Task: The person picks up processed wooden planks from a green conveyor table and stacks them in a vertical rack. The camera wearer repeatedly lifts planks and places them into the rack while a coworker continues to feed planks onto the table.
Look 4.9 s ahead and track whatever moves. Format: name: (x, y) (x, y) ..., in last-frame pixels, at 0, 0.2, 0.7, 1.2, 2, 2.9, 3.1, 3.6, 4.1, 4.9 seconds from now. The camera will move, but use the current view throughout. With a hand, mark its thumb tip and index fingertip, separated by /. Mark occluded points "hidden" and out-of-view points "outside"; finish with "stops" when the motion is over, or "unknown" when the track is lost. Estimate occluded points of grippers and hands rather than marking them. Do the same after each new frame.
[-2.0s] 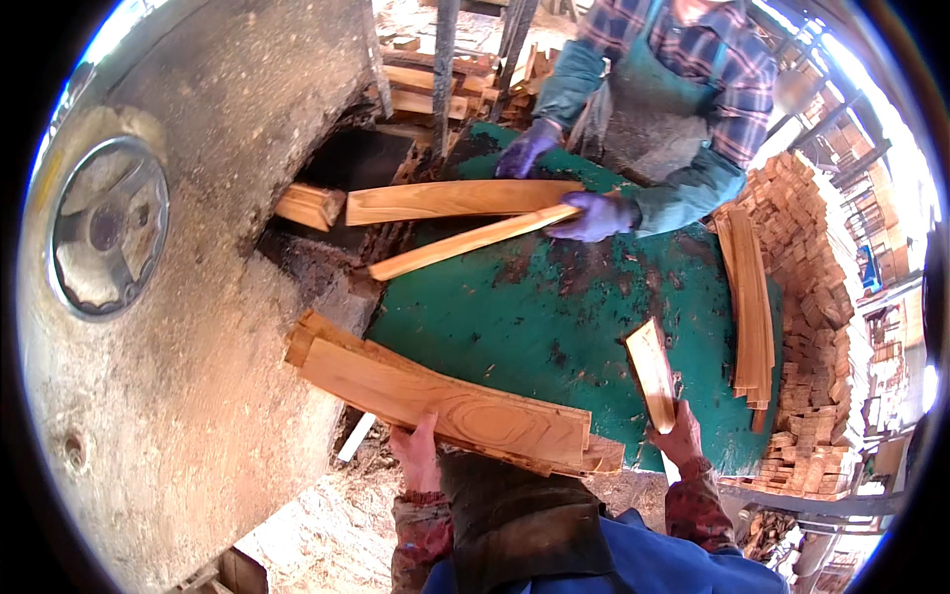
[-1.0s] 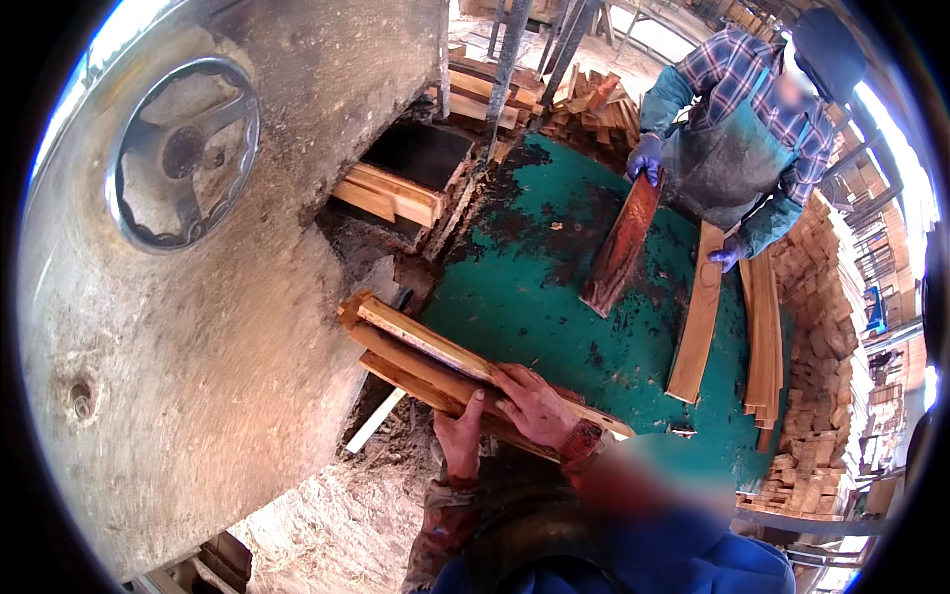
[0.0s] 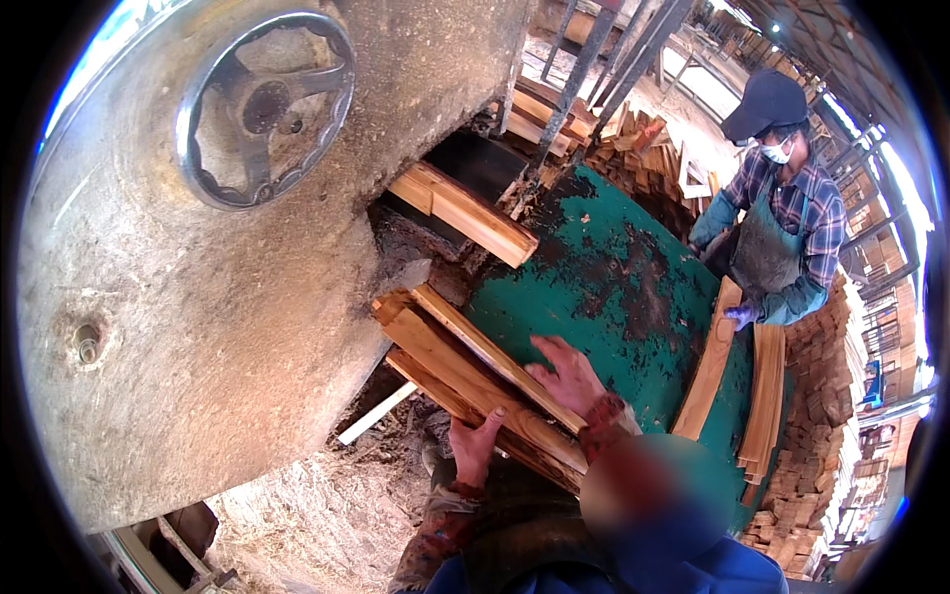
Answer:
bundle of wooden offcut planks: (482, 394) (479, 390) (477, 395) (479, 394) (492, 400) (494, 404) (498, 401) (499, 401) (494, 412) (491, 402)
narrow light wooden plank: (497, 358) (490, 349) (483, 344) (482, 345) hidden (520, 382) (524, 380) (519, 383) (512, 393) (511, 380)
wide plank with a jagged end: (453, 215) (453, 215) (466, 226) (477, 237) (510, 328) (503, 404) (506, 400) (511, 399) (502, 404) (496, 391)
bark-edged wooden slab: hidden hidden hidden hidden (523, 256) (523, 256) (526, 262) (543, 272) (549, 310) (529, 315)
broad pale wooden plank: hidden hidden hidden hidden hidden (531, 249) (531, 247) (550, 259) (554, 275) (527, 275)
left hand: (501, 409)/(478, 399) (503, 408)/(481, 397) (506, 411)/(483, 397) (504, 410)/(484, 400) (495, 411)/(474, 399) (490, 405)/(466, 398) (494, 405)/(470, 397) (494, 408)/(470, 401) (479, 411)/(455, 403) (493, 415)/(467, 407)
right hand: (532, 369)/(536, 341) (500, 314)/(506, 287) (444, 230)/(453, 202) (455, 232)/(460, 228) (612, 405)/(603, 400) (608, 321)/(622, 285) (575, 315)/(587, 278) (595, 341)/(607, 303) (617, 362)/(625, 336) (499, 210)/(509, 198)

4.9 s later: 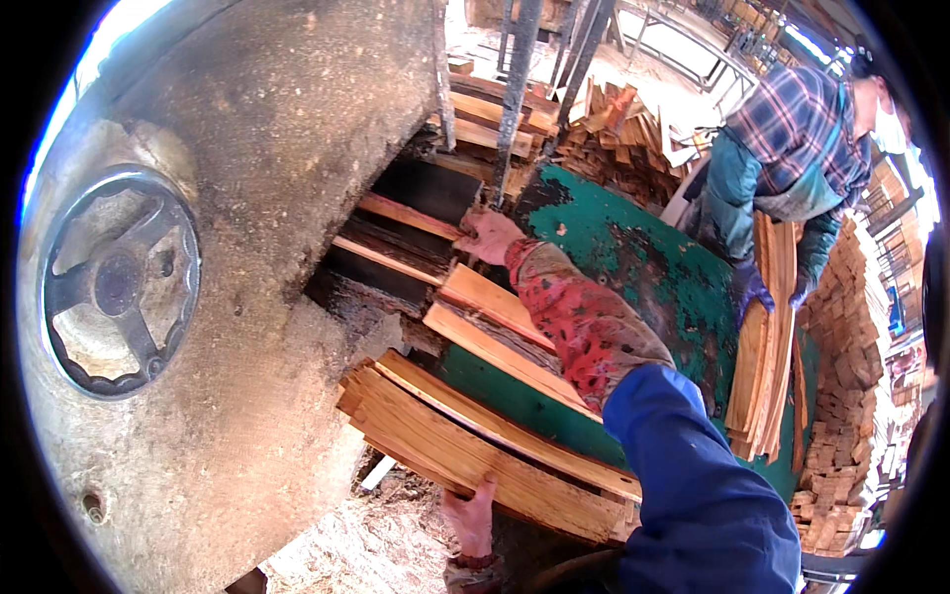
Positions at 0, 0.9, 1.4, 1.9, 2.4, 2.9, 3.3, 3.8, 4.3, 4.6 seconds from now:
bark-edged wooden slab: (512, 356) (512, 356) (599, 408) (559, 404) (498, 408) (502, 413) (489, 411) (501, 422) (498, 428) (496, 431)
broad pale wooden plank: (505, 309) (505, 309) (605, 368) (614, 388) (653, 417) stops
short reddish wood offcut: (413, 218) (612, 366) (630, 398) (600, 444) (502, 455) (454, 462) stops
dark bark-covered slab: hidden (473, 279) (473, 279) (473, 279) (473, 279) (473, 279) (473, 279) (483, 252) (497, 261) (502, 276)
plank with a bark edge: hidden hidden hidden hidden hidden hidden hidden (487, 264) (501, 279) (503, 291)
left hand: (490, 474)/(464, 466) (476, 477)/(455, 470) (470, 472)/(449, 463) (481, 473)/(459, 462) (477, 475)/(456, 458) (481, 476)/(463, 462) (489, 469)/(460, 457) (494, 473)/(466, 461) (493, 476)/(464, 465) (489, 480)/(460, 469)
right hand: (458, 243)/(467, 226) (666, 412)/(679, 396) (671, 431)/(691, 406) (655, 487)/(673, 457) (574, 493)/(583, 463) (538, 504)/(530, 477) (547, 451)/(544, 424) (518, 254)/(531, 234) (540, 261)/(555, 264) (557, 284)/(566, 270)

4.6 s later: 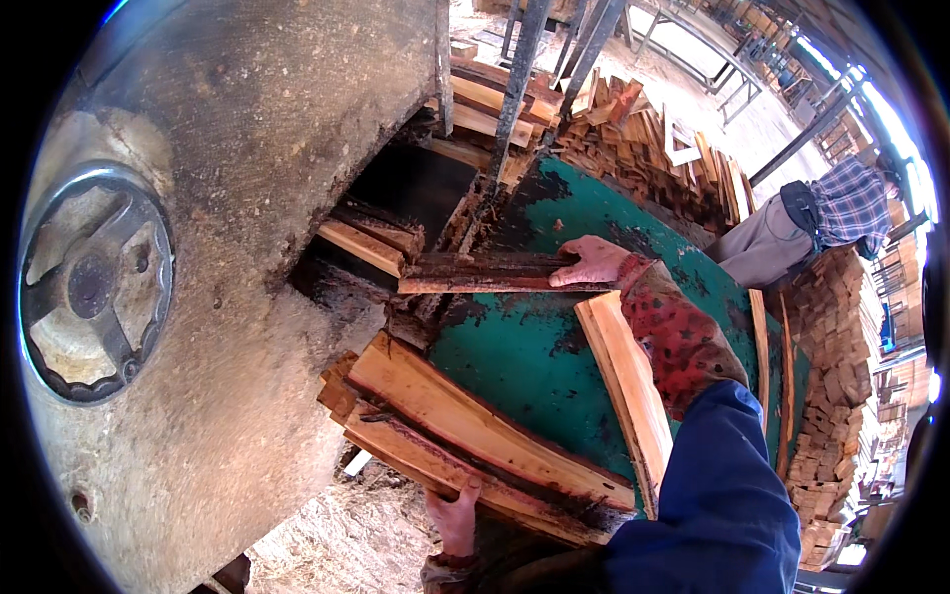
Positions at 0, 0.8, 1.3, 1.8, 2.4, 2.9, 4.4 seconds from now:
bundle of wooden offcut planks: (475, 445) (470, 451) (483, 456) (484, 461) (536, 500) hidden (476, 443)
dark bark-covered slab: (497, 273) (529, 359) (528, 475) (501, 464) hidden hidden (489, 457)
plank with a bark edge: (497, 284) (553, 277) stops
long thin wooden slat: (762, 356) (762, 356) (762, 356) (762, 356) (769, 390) (780, 380) (469, 362)
thin pointed reddish wood strip: (787, 383) (787, 383) (787, 383) (787, 383) (787, 383) (777, 366) (424, 351)
left hand: (473, 478)/(444, 464) (472, 476)/(445, 462) (436, 464)/(420, 455) (438, 469)/(434, 456) (488, 435)/(480, 436) (522, 415)/(509, 417) (469, 467)/(441, 449)
right hand: (554, 282)/(563, 267) (592, 403)/(621, 372) (494, 474)/(507, 440) (677, 432)/(689, 416) (757, 420)/(771, 413) (762, 431)/(776, 426) (535, 435)/(546, 395)

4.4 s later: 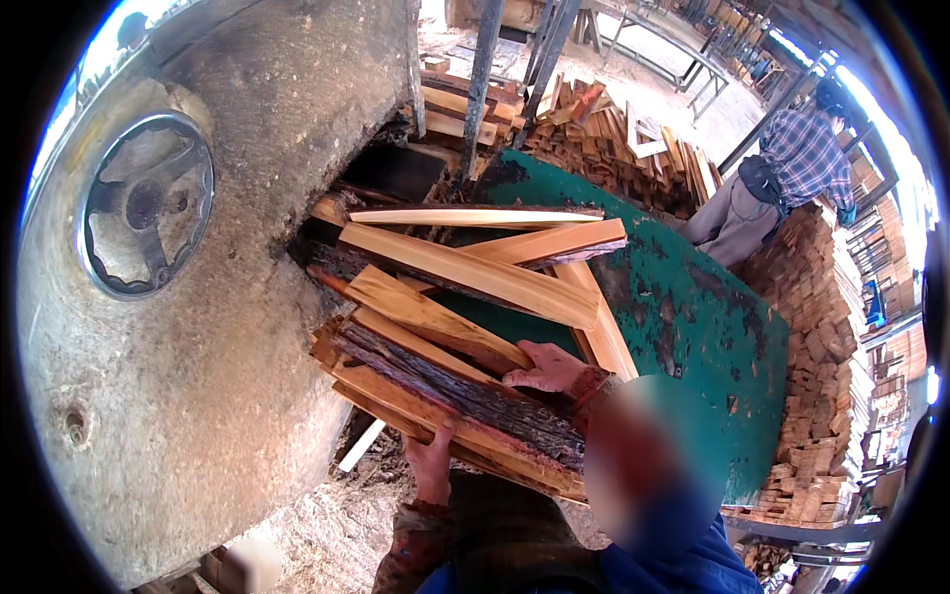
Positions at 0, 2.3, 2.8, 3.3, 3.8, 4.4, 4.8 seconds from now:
bundle of wooden offcut planks: (453, 398) (536, 530) (667, 564) outside outside outside outside
dark bark-covered slab: (460, 394) (540, 552) (670, 588) outside outside outside outside
long thin wooden slat: (441, 319) (550, 461) (697, 522) outside outside outside outside
thin pointed reddish wood strip: (401, 312) (548, 436) (715, 494) outside outside outside outside
left hand: (447, 420)/(422, 411) (433, 523)/(442, 489) (591, 542)/(597, 515) outside outside outside outside
right hand: (505, 384)/(515, 352) (551, 578)/(573, 521) outside/(659, 575) outside outside outside outside

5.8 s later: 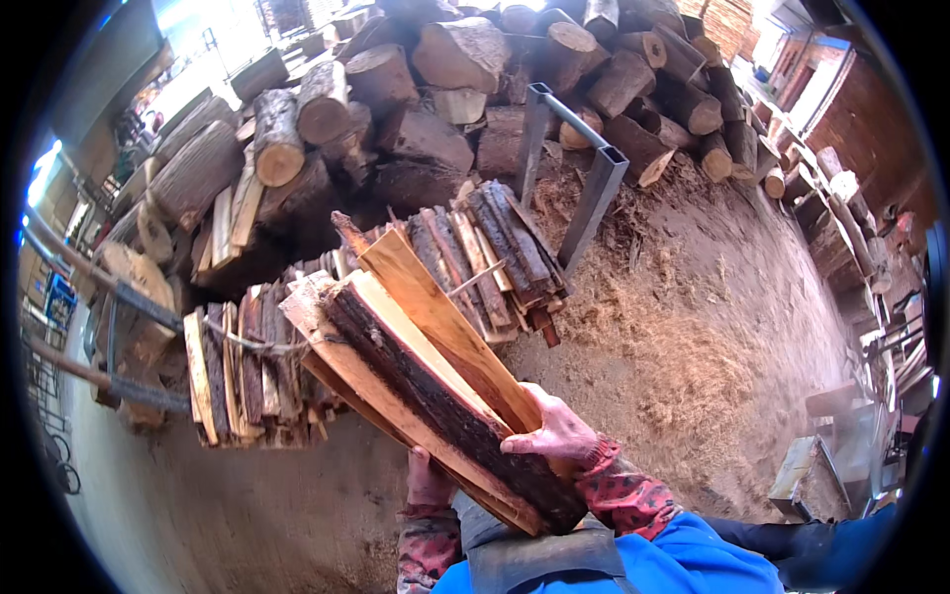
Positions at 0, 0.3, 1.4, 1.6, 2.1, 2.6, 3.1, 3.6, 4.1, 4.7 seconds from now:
bundle of wooden offcut planks: (430, 383) (482, 283) (511, 226) (507, 230) (499, 228) stops
dark bark-covered slab: (445, 401) (489, 302) (521, 209) (518, 212) (529, 223) stops
long thin wooden slat: (445, 327) (477, 256) (534, 212) (533, 210) hidden hidden hidden hidden hidden hidden
thin pointed reddish wood strip: (416, 309) (454, 242) hidden hidden hidden hidden hidden hidden hidden hidden
long thin crooked branch: (349, 336) (349, 336) (349, 336) (349, 336) (343, 334) (300, 324) (311, 333) (325, 365) (330, 378) (334, 334)
left hand: (411, 446)/(430, 417) (441, 348)/(456, 340) (530, 250)/(510, 253) (518, 281)/(509, 282) (481, 373)/(478, 382) (381, 367)/(403, 361) (379, 338)/(392, 333) (398, 364)/(409, 365) (402, 379)/(408, 387) (415, 347)/(416, 356)
right hand: (503, 446)/(510, 386) (526, 339)/(528, 304) (528, 279)/(539, 259) (531, 273)/(538, 252) (477, 318)/(481, 309) (474, 350)/(487, 344) (513, 364)/(529, 354) (522, 364)/(529, 351) (556, 384)/(562, 377) (562, 402)/(575, 399)

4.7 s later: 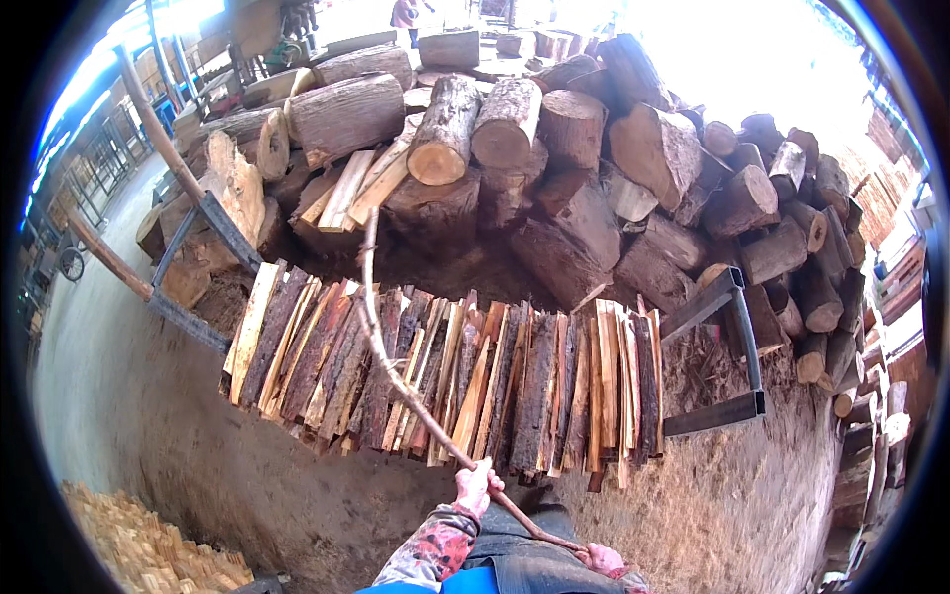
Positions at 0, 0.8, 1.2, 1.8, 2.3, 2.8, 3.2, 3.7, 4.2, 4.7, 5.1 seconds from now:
long thin crooked branch: (423, 416) (472, 406) (484, 397) (485, 245) (413, 235) (339, 138) hidden hidden hidden hidden hidden
left hand: (489, 459)/(485, 468) (544, 490)/(546, 494) (550, 471)/(550, 475) (507, 368)/(505, 350) (412, 369)/(412, 347) (335, 434)/(324, 421) (367, 551)/(367, 560) (430, 574)/(429, 577) outside outside outside
right hand: (576, 555)/(587, 554) (578, 560)/(586, 561) (580, 561)/(591, 559) (503, 497)/(513, 492) (415, 489)/(419, 483) (320, 317)/(320, 309) (361, 523)/(362, 518) (437, 517)/(436, 511) (470, 547)/(468, 539) outside/(455, 585) outside

